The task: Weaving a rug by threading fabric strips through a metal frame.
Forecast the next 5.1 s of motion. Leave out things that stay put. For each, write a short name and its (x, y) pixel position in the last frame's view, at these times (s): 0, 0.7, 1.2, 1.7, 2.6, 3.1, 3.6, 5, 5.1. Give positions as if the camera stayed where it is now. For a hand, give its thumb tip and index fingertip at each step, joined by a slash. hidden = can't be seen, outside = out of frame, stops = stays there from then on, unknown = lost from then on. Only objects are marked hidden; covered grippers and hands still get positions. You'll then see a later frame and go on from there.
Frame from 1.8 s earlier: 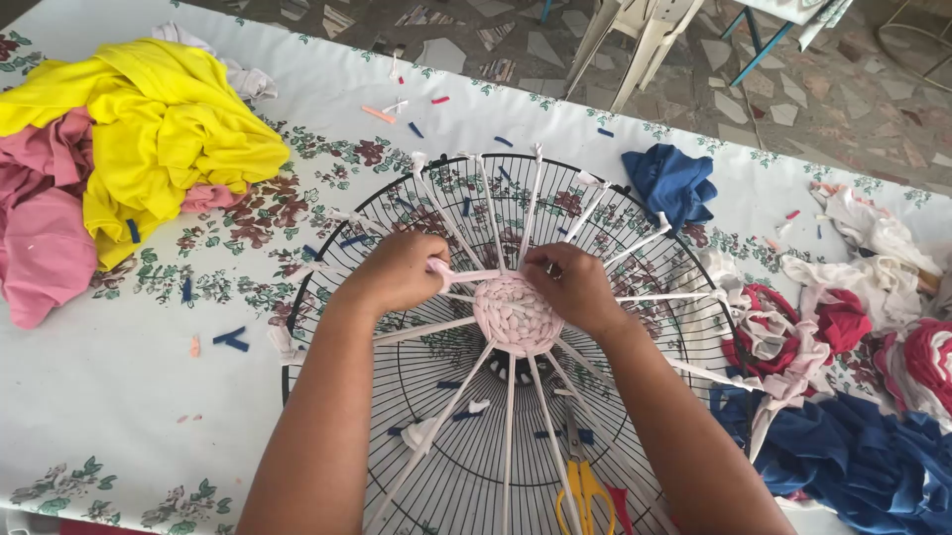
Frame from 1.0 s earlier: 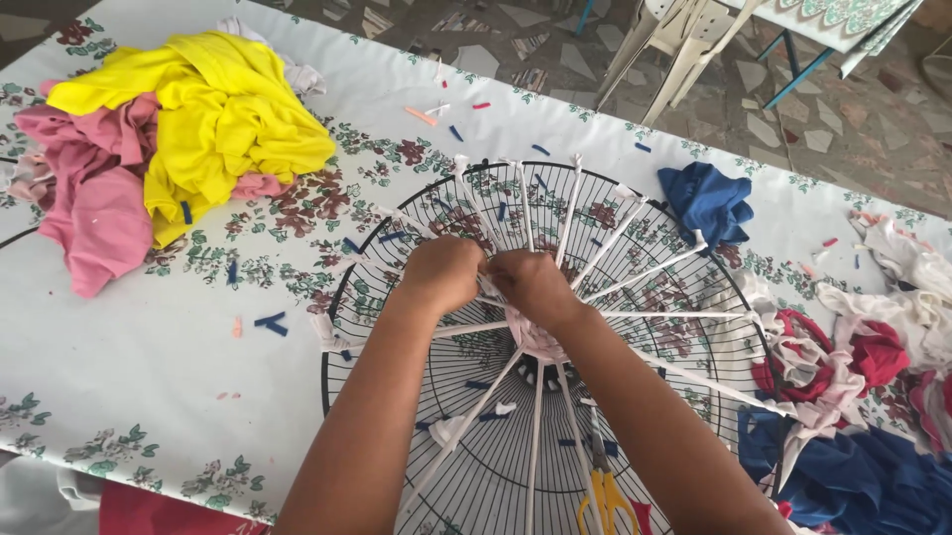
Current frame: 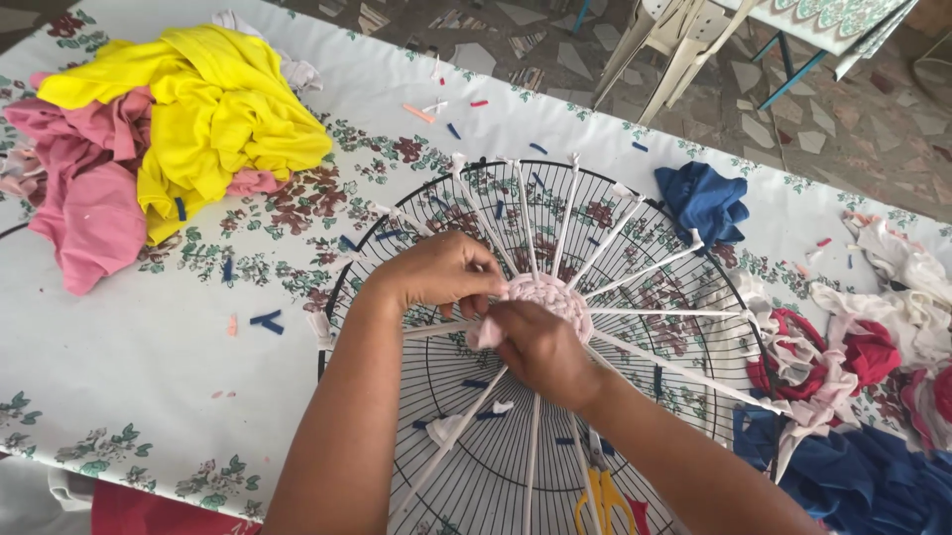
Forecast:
pale pink fabric strip: (488, 328) (515, 392) (528, 370) (496, 374) (578, 344) (499, 306) (514, 286) (531, 340) (533, 341)
left hand: (505, 292)/(497, 293) (502, 282)/(504, 286) (510, 287)/(511, 293) (521, 288)/(518, 292) (493, 304)/(500, 286) (498, 299)/(503, 282) stops
right hand: (495, 335)/(487, 319) (502, 386)/(497, 362) (538, 351)/(544, 339) (496, 404)/(498, 400) (606, 360)/(582, 336) (516, 304)/(504, 289) (535, 281)/(526, 277) (542, 356)/(537, 344) (539, 355)/(536, 326)

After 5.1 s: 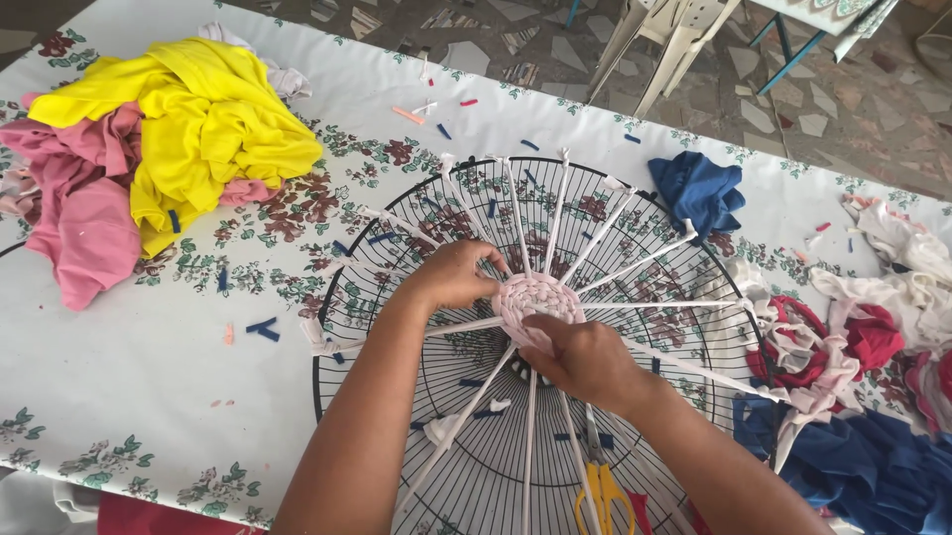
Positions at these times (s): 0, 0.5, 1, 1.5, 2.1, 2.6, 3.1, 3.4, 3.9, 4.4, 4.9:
pale pink fabric strip: (527, 337) (506, 355) (545, 360) (575, 343) (584, 319) (599, 306) (610, 302) (612, 288) (603, 295) stops
left hand: (491, 293)/(500, 276) (492, 301)/(498, 280) (493, 313)/(500, 287) (498, 303)/(499, 288) (498, 306)/(507, 284) (529, 327)/(539, 313) (509, 341)/(516, 326) (507, 335)/(510, 326) stops
right hand: (533, 352)/(529, 322) (519, 377)/(518, 374) (549, 379)/(541, 367) (627, 351)/(603, 360) (627, 311)/(620, 330) (650, 292)/(638, 307) (685, 289)/(666, 298) (685, 282)/(665, 256) (688, 272)/(670, 262) (673, 278)/(662, 268) (675, 282)/(666, 267)

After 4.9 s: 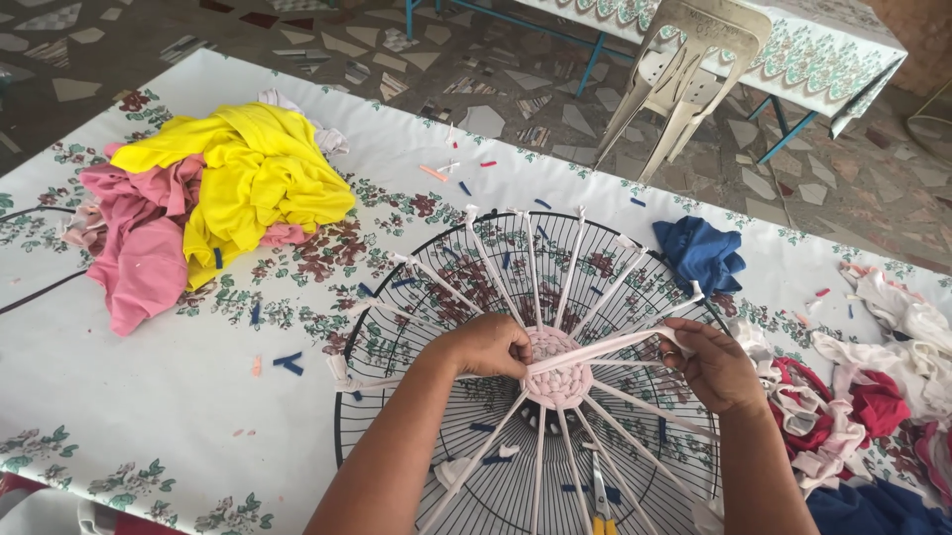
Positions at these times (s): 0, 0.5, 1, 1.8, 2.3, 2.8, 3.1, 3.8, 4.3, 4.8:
pale pink fabric strip: (607, 345) (609, 344) (600, 345) (544, 382) (547, 421) (592, 372) (540, 391) (511, 403) (589, 405) (567, 417)
left hand: (520, 376)/(518, 372) (532, 374)/(539, 362) (504, 341)/(511, 333) (504, 333)/(519, 333) (508, 341)/(511, 336) (506, 373)/(517, 343) (507, 370)/(516, 351) (498, 339)/(515, 348) (497, 356)/(511, 348) (505, 342)/(512, 331)
right hand: (680, 333)/(671, 318) (671, 331)/(662, 321) (674, 329)/(660, 315) (554, 393)/(548, 375) (576, 441)/(554, 442) (659, 376)/(641, 361) (585, 392)/(568, 379) (536, 419)/(526, 413) (642, 396)/(624, 400) (590, 419)/(584, 418)

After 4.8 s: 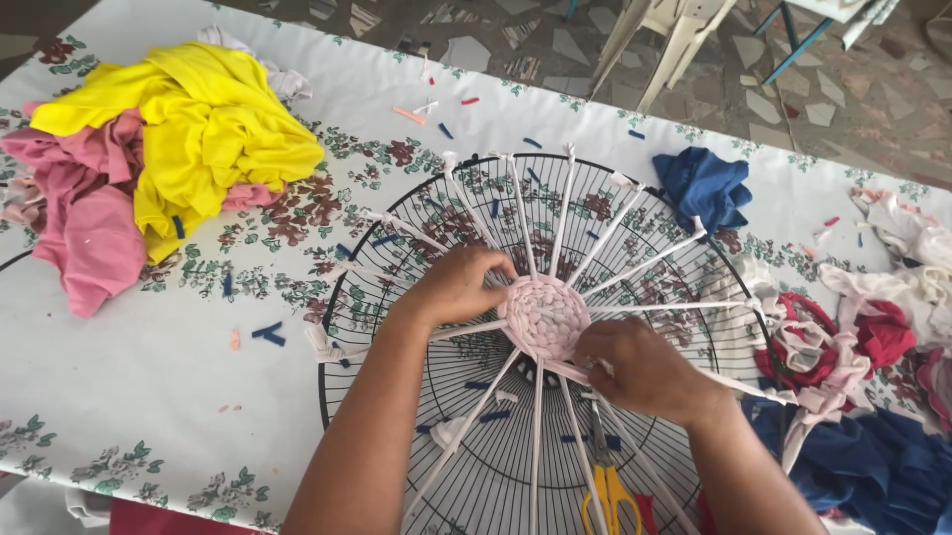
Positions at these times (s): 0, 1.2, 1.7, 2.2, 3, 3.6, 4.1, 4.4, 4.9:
pale pink fabric strip: (568, 370) (557, 394) (610, 359) (593, 365) (576, 366) (560, 390) (557, 397) (556, 395) (644, 320)
left hand: (501, 297)/(507, 285) (498, 315)/(493, 313) (576, 357)/(580, 350) (557, 345)/(563, 342) (565, 353)/(569, 344) (559, 369)/(559, 365) (562, 372)/(557, 365) (561, 371)/(555, 364) (558, 340)/(574, 345)
right hand: (592, 371)/(585, 370) (583, 406)/(588, 418) (635, 371)/(611, 355) (635, 378)/(607, 360) (583, 383)/(588, 374) (601, 377)/(578, 364) (571, 414)/(570, 399) (568, 412)/(588, 401) (714, 276)/(720, 274)

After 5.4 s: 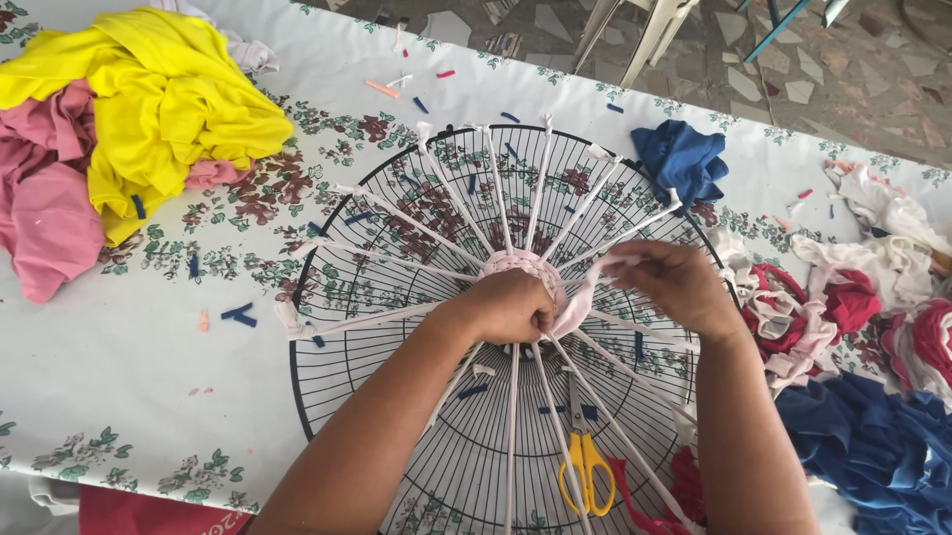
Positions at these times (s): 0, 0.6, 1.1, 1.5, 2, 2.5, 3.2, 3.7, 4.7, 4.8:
pale pink fabric strip: (583, 294) (622, 255) (576, 287) (570, 287) (570, 291) (581, 284) (579, 280) (580, 275) (568, 274) (566, 275)
left hand: (532, 334)/(539, 337) (563, 297)/(564, 298) (568, 288)/(571, 265) (560, 268)/(558, 257) (554, 276)/(566, 261) (572, 280)/(564, 266) (567, 259)/(561, 256) (561, 261)/(558, 236) (555, 250)/(549, 236) (553, 247)/(551, 234)
right hand: (625, 277)/(614, 253) (722, 215)/(722, 206) (588, 276)/(582, 247) (576, 279)/(582, 264) (581, 280)/(577, 265) (578, 272)/(580, 256) (586, 263)/(588, 255) (588, 260)/(595, 239) (573, 267)/(575, 242) (573, 266)/(574, 239)

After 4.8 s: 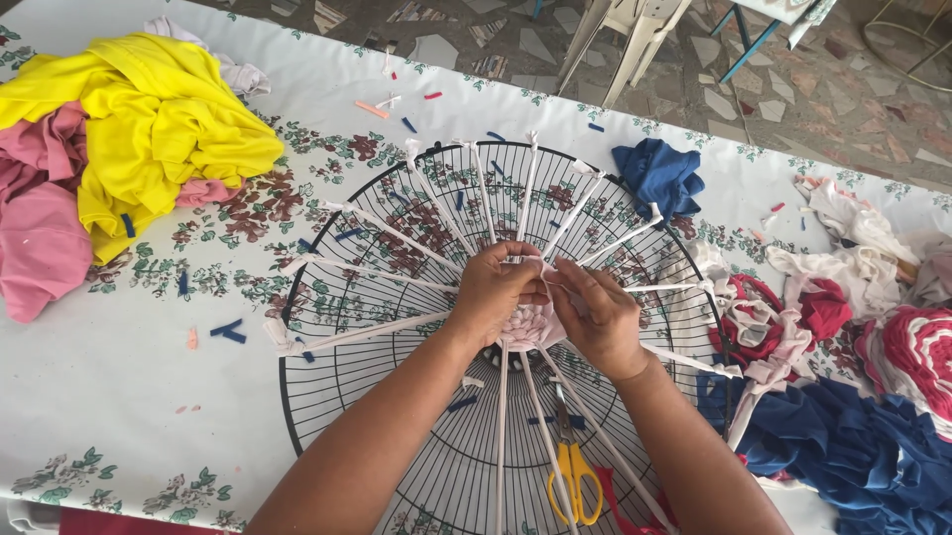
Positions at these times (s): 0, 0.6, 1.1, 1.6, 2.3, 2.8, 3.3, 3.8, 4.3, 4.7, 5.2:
yellow-handled scissors: (567, 447) (567, 447) (567, 447) (567, 447) (567, 447) (567, 447) (567, 447) (567, 447) (573, 448) (621, 459) (591, 289)
left hand: (537, 266)/(535, 253) (552, 275)/(546, 253) (539, 242)/(532, 234) (540, 256)/(529, 249) (560, 272)/(543, 231) (574, 290)/(562, 267) (565, 294)/(567, 286) (555, 283)/(555, 281) (548, 276)/(550, 270) (544, 270)/(544, 264) (536, 262)/(533, 256)
right hand: (557, 284)/(557, 258) (553, 291)/(557, 269) (559, 285)/(559, 282) (564, 276)/(566, 266) (562, 278)/(560, 270) (573, 267)/(570, 266) (576, 274)/(585, 264) (575, 294)/(571, 287) (570, 409)/(570, 408) (575, 404)/(584, 407) (591, 263)/(596, 240)

